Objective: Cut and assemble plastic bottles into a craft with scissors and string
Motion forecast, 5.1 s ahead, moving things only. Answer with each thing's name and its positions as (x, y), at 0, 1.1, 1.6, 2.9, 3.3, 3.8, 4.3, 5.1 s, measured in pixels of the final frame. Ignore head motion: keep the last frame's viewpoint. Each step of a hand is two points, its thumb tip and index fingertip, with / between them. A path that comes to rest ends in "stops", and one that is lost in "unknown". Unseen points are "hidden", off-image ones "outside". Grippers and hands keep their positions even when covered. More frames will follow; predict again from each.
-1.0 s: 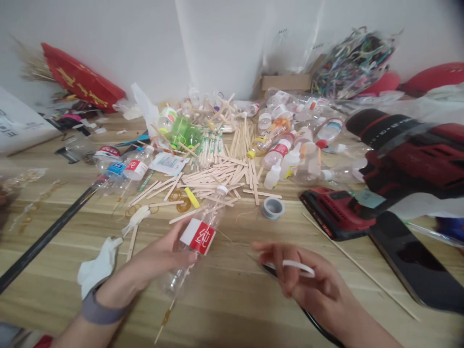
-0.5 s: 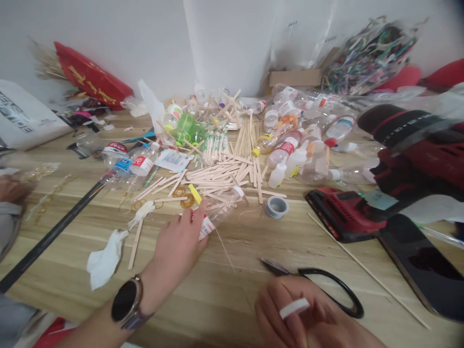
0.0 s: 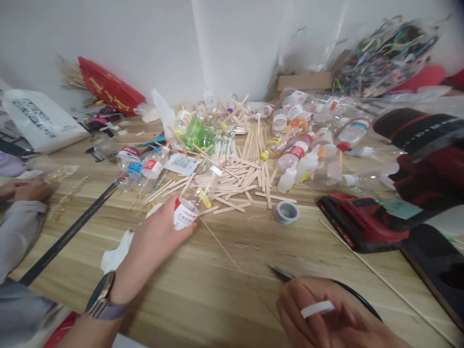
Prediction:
clear plastic bottle with red label and skewer: (190, 208) (196, 226) stops
white plastic ring: hidden (292, 256) (280, 260) (262, 250) (259, 252) (271, 269) (277, 285) (264, 253)
thin tan string: (223, 247) (274, 267) (260, 258) (262, 271) (263, 272) (274, 279) (269, 266) (262, 263)
left hand: (191, 221)/(183, 198) (273, 270)/(277, 273) (253, 240)/(252, 251) (262, 258)/(264, 263) (256, 264)/(261, 267) (268, 276)/(268, 282) (267, 279)/(272, 276) (260, 257)/(259, 261)

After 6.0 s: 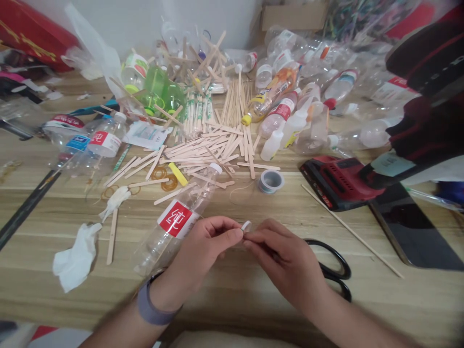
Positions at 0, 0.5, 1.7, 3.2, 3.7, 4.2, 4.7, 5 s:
white plastic ring: (246, 226) (246, 234) (256, 253) (257, 246) (261, 251) (262, 252) (257, 258) (243, 237)
thin tan string: (244, 236) (244, 235) (251, 242) (255, 240) (257, 240) (258, 241) (253, 239) (250, 241)
left hand: (244, 231)/(243, 237) (239, 235)/(244, 238) (252, 255)/(249, 259) (244, 242)/(252, 243) (253, 248)/(255, 251) (254, 255)/(256, 251) (247, 244)/(246, 254) (235, 232)/(232, 242)
right hand: (248, 240)/(242, 247) (261, 241)/(248, 241) (251, 231)/(257, 247) (261, 229)/(263, 239) (261, 228)/(262, 241) (256, 227)/(260, 239) (254, 226)/(256, 234) (262, 241)/(253, 241)

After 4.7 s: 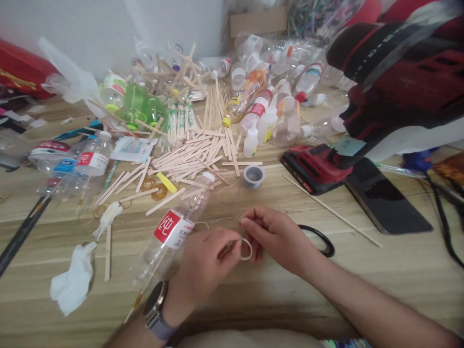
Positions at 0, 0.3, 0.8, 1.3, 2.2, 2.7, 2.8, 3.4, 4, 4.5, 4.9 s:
white plastic ring: (244, 249) (231, 233) (230, 223) (234, 230) (242, 250) (239, 248) (237, 246) hidden hidden hidden (238, 235)
left hand: (234, 237)/(235, 248) (223, 229)/(221, 238) (234, 232)/(228, 239) (239, 236)/(231, 244) (243, 238)/(238, 247) (237, 235)/(233, 246) (236, 235)/(233, 243) (241, 237)/(243, 242) (233, 231)/(234, 241) (231, 237)/(232, 244) (231, 239)/(235, 244)
right hand: (239, 220)/(243, 228) (245, 232)/(238, 234) (238, 233)/(227, 234) (246, 233)/(240, 240) (247, 236)/(233, 240) (240, 237)/(239, 248) (237, 239)/(237, 251) (233, 229)/(234, 240) (236, 230)/(234, 237) (241, 237)/(240, 248) (243, 235)/(244, 243)

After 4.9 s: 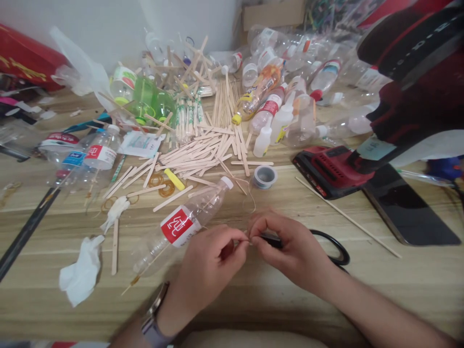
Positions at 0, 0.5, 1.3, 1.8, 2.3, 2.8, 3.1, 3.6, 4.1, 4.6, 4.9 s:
thin tan string: (249, 241) (245, 236) (245, 238) (245, 236) (244, 235) (246, 233) (245, 233) (243, 231) (246, 233) (248, 241) (249, 236)
left hand: (241, 241)/(246, 246) (246, 231)/(240, 238) (243, 233)/(240, 241) (246, 236)/(242, 246) (243, 234)/(241, 244) (241, 237)/(240, 247) (236, 235)/(238, 240) (237, 234)/(240, 236) (241, 237)/(243, 240) stops
right hand: (255, 238)/(256, 246) (253, 235)/(248, 238) (254, 236)/(247, 239) (253, 236)/(245, 244) (252, 233)/(247, 237) (261, 224)/(262, 234) (254, 230)/(255, 239) (249, 229)/(251, 239) (251, 230)/(251, 240) (263, 242)/(268, 251) (260, 239)/(267, 248)

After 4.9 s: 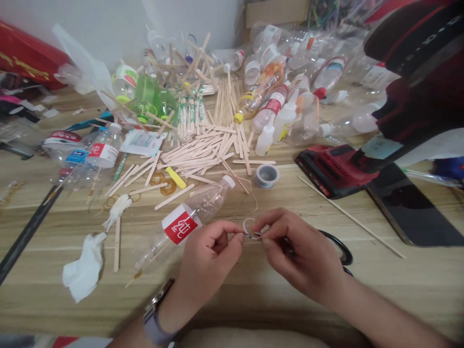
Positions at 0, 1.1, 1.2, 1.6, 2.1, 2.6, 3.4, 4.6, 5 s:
white plastic ring: (251, 229) (251, 229) (252, 230) (250, 227) (251, 223) (248, 226) (248, 227) (243, 228) (236, 219)
thin tan string: (251, 235) (251, 232) (253, 235) (250, 235) (252, 230) (250, 233) (249, 234) (248, 237) (245, 226)
left hand: (239, 236)/(244, 240) (243, 235)/(248, 238) (244, 236)/(250, 239) (242, 236)/(250, 243) (244, 232)/(247, 240) (246, 235)/(250, 239) (244, 235)/(248, 239) (244, 237)/(244, 241) (238, 222)/(238, 228)
right hand: (262, 237)/(268, 247) (259, 223)/(269, 236) (260, 224)/(269, 235) (261, 229)/(265, 240) (264, 226)/(268, 239) (260, 226)/(264, 239) (257, 232)/(261, 241) (255, 227)/(260, 241) (248, 224)/(249, 225)

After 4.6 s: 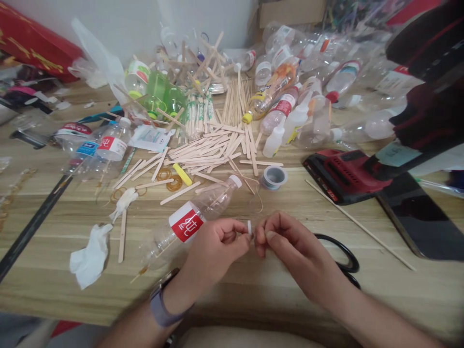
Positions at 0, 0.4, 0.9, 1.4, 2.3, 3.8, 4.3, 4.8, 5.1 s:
white plastic ring: (249, 228) (243, 219) (250, 223) (253, 227) hidden hidden hidden (263, 246) (263, 249)
thin tan string: (254, 237) (252, 226) (254, 230) (253, 235) (251, 233) (251, 234) (252, 235) (258, 242) (257, 242)
left hand: (250, 237)/(249, 242) (244, 222)/(244, 228) (251, 231)/(251, 237) (254, 237)/(256, 243) (252, 236)/(254, 247) (240, 234)/(251, 237) (238, 242)/(248, 240) (255, 243)/(253, 246) (254, 243)/(253, 246)
right hand: (263, 228)/(267, 241) (256, 224)/(255, 226) (256, 228)/(256, 230) (254, 231)/(255, 233) (258, 231)/(248, 234) (264, 233)/(254, 243) (265, 236)/(260, 252) (264, 236)/(263, 251) (262, 237)/(264, 253)

